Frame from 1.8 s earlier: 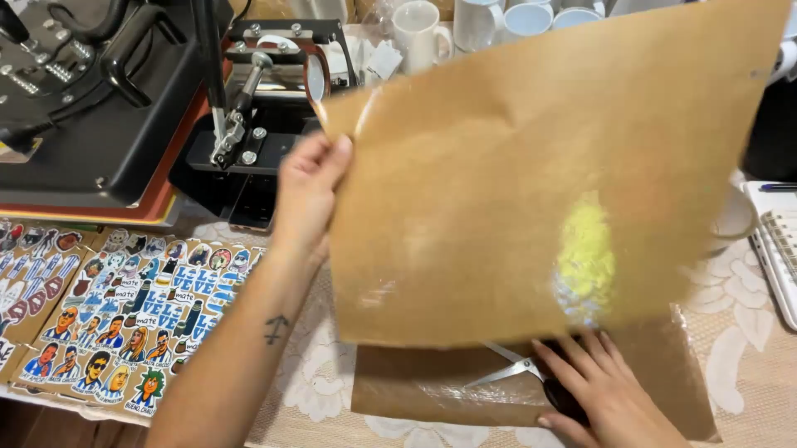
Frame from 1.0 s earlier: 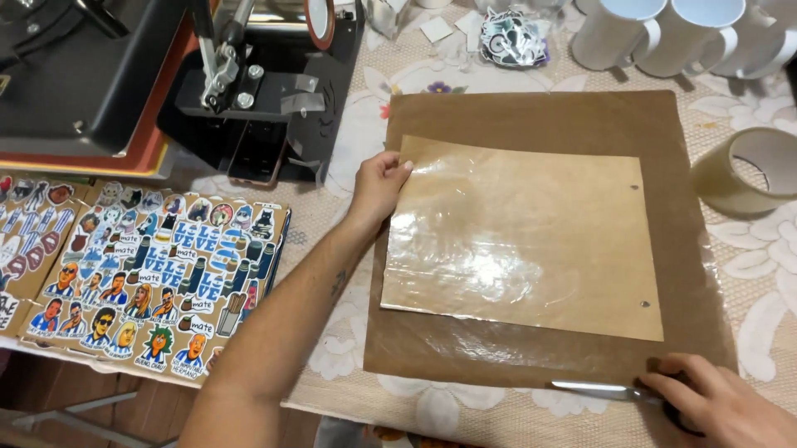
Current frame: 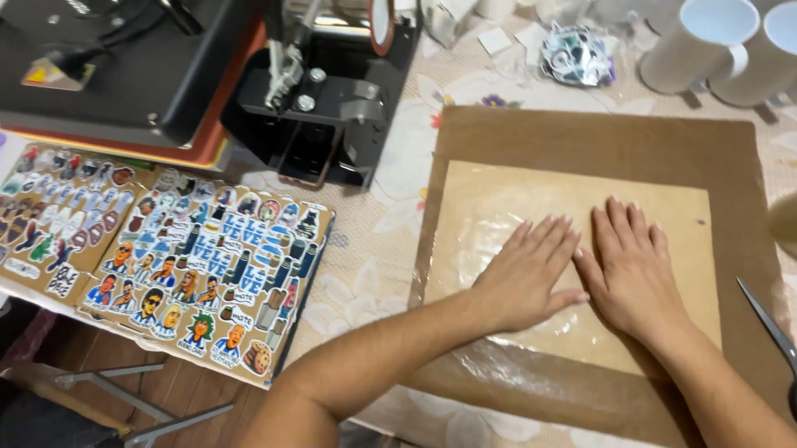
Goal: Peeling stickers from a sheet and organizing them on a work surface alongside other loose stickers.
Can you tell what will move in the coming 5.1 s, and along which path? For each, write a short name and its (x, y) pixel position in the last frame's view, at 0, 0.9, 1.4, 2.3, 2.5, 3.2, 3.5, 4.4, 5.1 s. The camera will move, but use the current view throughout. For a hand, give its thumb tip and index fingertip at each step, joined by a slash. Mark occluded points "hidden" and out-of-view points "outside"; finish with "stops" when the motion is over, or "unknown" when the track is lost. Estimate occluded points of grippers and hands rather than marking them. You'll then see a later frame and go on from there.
left hand: (587, 295)/(577, 231) (449, 357)/(465, 303) (474, 326)/(507, 310) (498, 325)/(495, 263) stops
right hand: (580, 251)/(598, 208) (571, 253)/(591, 209) (589, 259)/(585, 263) (558, 356)/(534, 319) (543, 348)/(520, 316) (526, 325)/(530, 318) (493, 302)/(510, 301) (522, 312)/(526, 312) (505, 309)/(518, 311)

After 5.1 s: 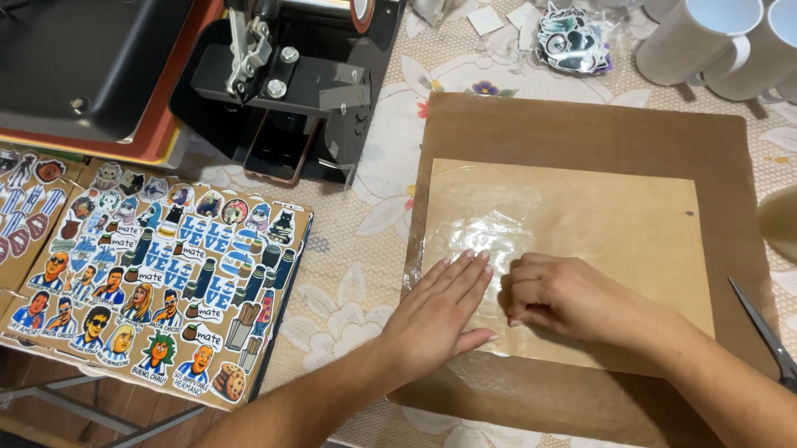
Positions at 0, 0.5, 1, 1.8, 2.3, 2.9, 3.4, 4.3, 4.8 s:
clear plastic bag of stickers: (573, 41) (573, 41) (573, 41) (573, 41) (573, 41) (573, 41) (573, 41) (573, 41) (543, 48)
left hand: (494, 335)/(492, 270) (505, 360)/(524, 307) (461, 354)/(478, 314) (430, 334)/(402, 298) (545, 362)/(552, 282) (541, 338)/(554, 282) (533, 335)/(553, 287) (519, 293)/(532, 289) (501, 276)/(508, 278)
right hand: (504, 320)/(516, 321) (582, 306)/(575, 288) (585, 367)/(574, 348) (588, 365)/(578, 345) (576, 319)/(591, 331) (557, 330)/(577, 343) (562, 328)/(572, 333) (594, 299)/(591, 247) (561, 39)/(614, 39)

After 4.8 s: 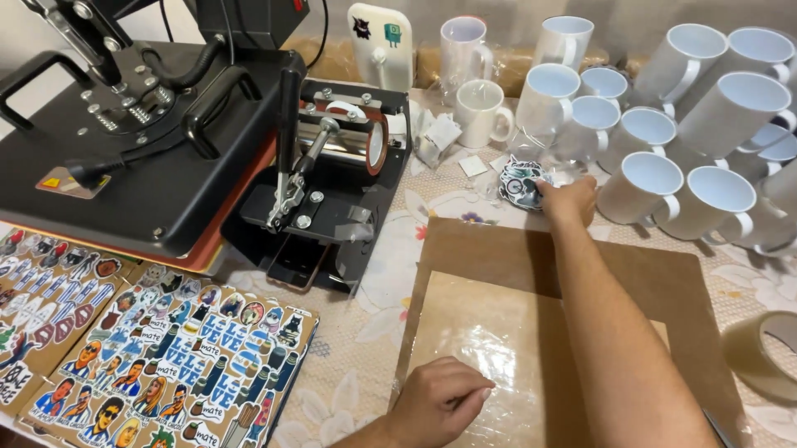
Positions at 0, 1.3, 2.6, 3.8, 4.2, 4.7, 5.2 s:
clear plastic bag of stickers: (526, 184) (533, 188) (516, 388) (536, 429) (536, 425) (528, 409) (529, 406)
small stack of white-backed stickers: hidden hidden hidden hidden outside (566, 424) (604, 416)
left hand: (487, 389)/(494, 393) (483, 353)/(477, 307) (499, 384)/(497, 344) (529, 443)/(529, 382) (524, 427)/(519, 374) (513, 408)/(503, 357) (508, 402)/(500, 350)
right hand: (539, 180)/(583, 181) (590, 172)/(590, 179) (658, 424)/(622, 419) (562, 421)/(561, 430) (551, 441)/(558, 414) (561, 444)/(566, 402) (589, 419)/(594, 425)

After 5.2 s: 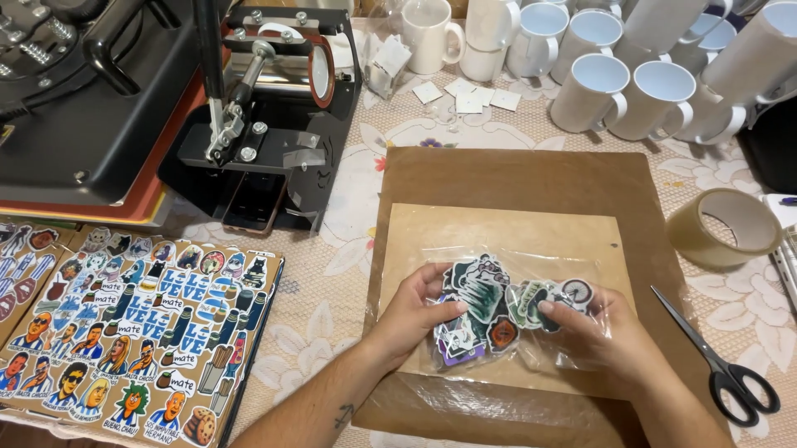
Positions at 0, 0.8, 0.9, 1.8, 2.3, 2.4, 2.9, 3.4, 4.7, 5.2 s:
clear plastic bag of stickers: (486, 311) (502, 161) stops
small stack of white-backed stickers: (550, 304) (620, 310) (613, 306) (558, 275) (568, 268) (562, 265) (554, 271) (549, 272) (554, 278) (554, 278)
piece of clear tape: hidden hidden hidden hidden (326, 227) (320, 226) (329, 243) (344, 252) (494, 342) (498, 358)
left hand: (465, 308)/(457, 266) (488, 157)/(441, 117) (502, 160)/(454, 114) (437, 303)/(440, 299) (322, 235)/(300, 229) (314, 228)/(298, 239) (321, 242)/(308, 233) (334, 252)/(334, 252) (467, 376)/(470, 383) (476, 380)/(479, 376)
right hand: (537, 309)/(542, 314) (617, 325)/(626, 332) (618, 319)/(623, 327) (582, 263)/(570, 265) (570, 276)/(576, 255) (546, 280)/(565, 254) (550, 271)/(564, 250) (561, 272)/(566, 255) (550, 316)/(524, 322) (575, 361)/(519, 349)

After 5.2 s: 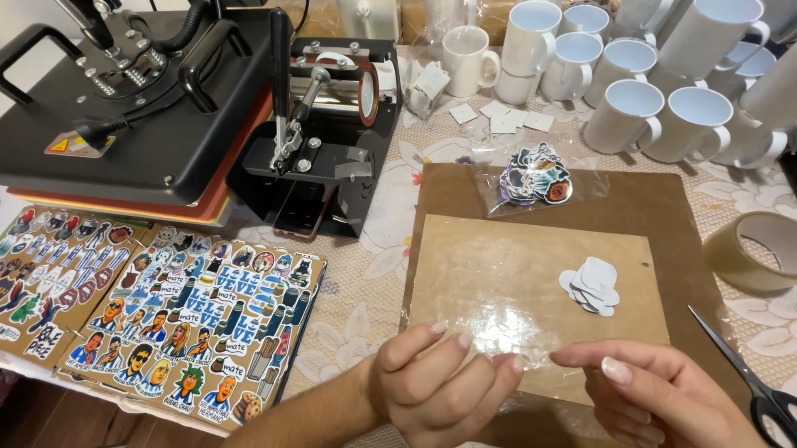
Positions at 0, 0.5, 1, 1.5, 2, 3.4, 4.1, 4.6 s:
black-handled scissors: (750, 380) (750, 380) (750, 380) (750, 380) (750, 380) hidden (601, 425) (604, 428)
piece of clear tape: (533, 358) (527, 357) (536, 366) (550, 347) (548, 342) (561, 357) (561, 362) (562, 365)
left hand: (516, 368)/(518, 365) (511, 373)/(515, 380) (507, 371)/(512, 369) (527, 399)/(515, 321) (549, 345)/(544, 342) (538, 355)/(534, 361) (539, 376)/(536, 378) (539, 374)/(535, 377)
right hand: (609, 370)/(552, 356) (584, 374)/(552, 344) (568, 373)/(565, 377) (586, 366)/(565, 347) (550, 396)/(558, 346) outside outside outside

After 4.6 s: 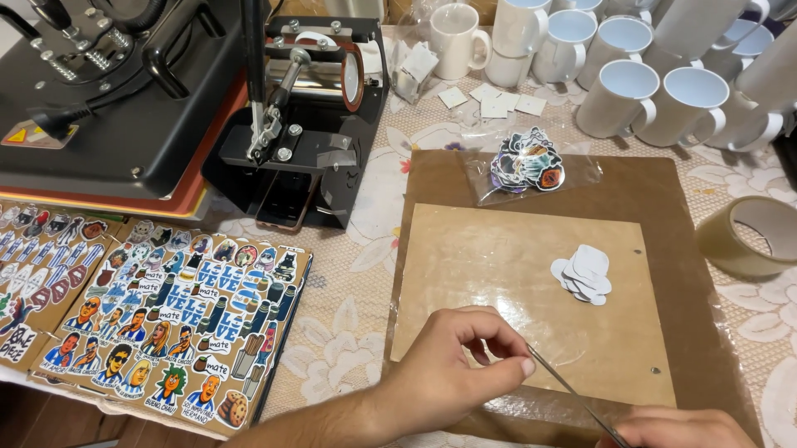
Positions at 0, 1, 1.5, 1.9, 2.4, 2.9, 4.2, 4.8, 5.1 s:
black-handled scissors: (595, 416) (586, 400) (723, 340) (755, 276) stops
piece of clear tape: (553, 353) (540, 351) (553, 328) (577, 337) (572, 312) (555, 330) (545, 309) (525, 304) (524, 314)
left hand: (530, 364)/(525, 366) (525, 346)/(515, 264) (543, 323)/(516, 242) (571, 322)/(540, 227) (548, 302)/(514, 225) (546, 317)/(561, 335) (542, 310)/(519, 253) (516, 302)/(496, 182) (520, 315)/(506, 202)
right hand: outside (629, 434)/(607, 384) (709, 388)/(731, 332) (602, 342)/(616, 301) (597, 317)/(595, 311) (593, 337)/(548, 330) (564, 336)/(543, 316) (547, 317)/(540, 298) (567, 316)/(535, 305)

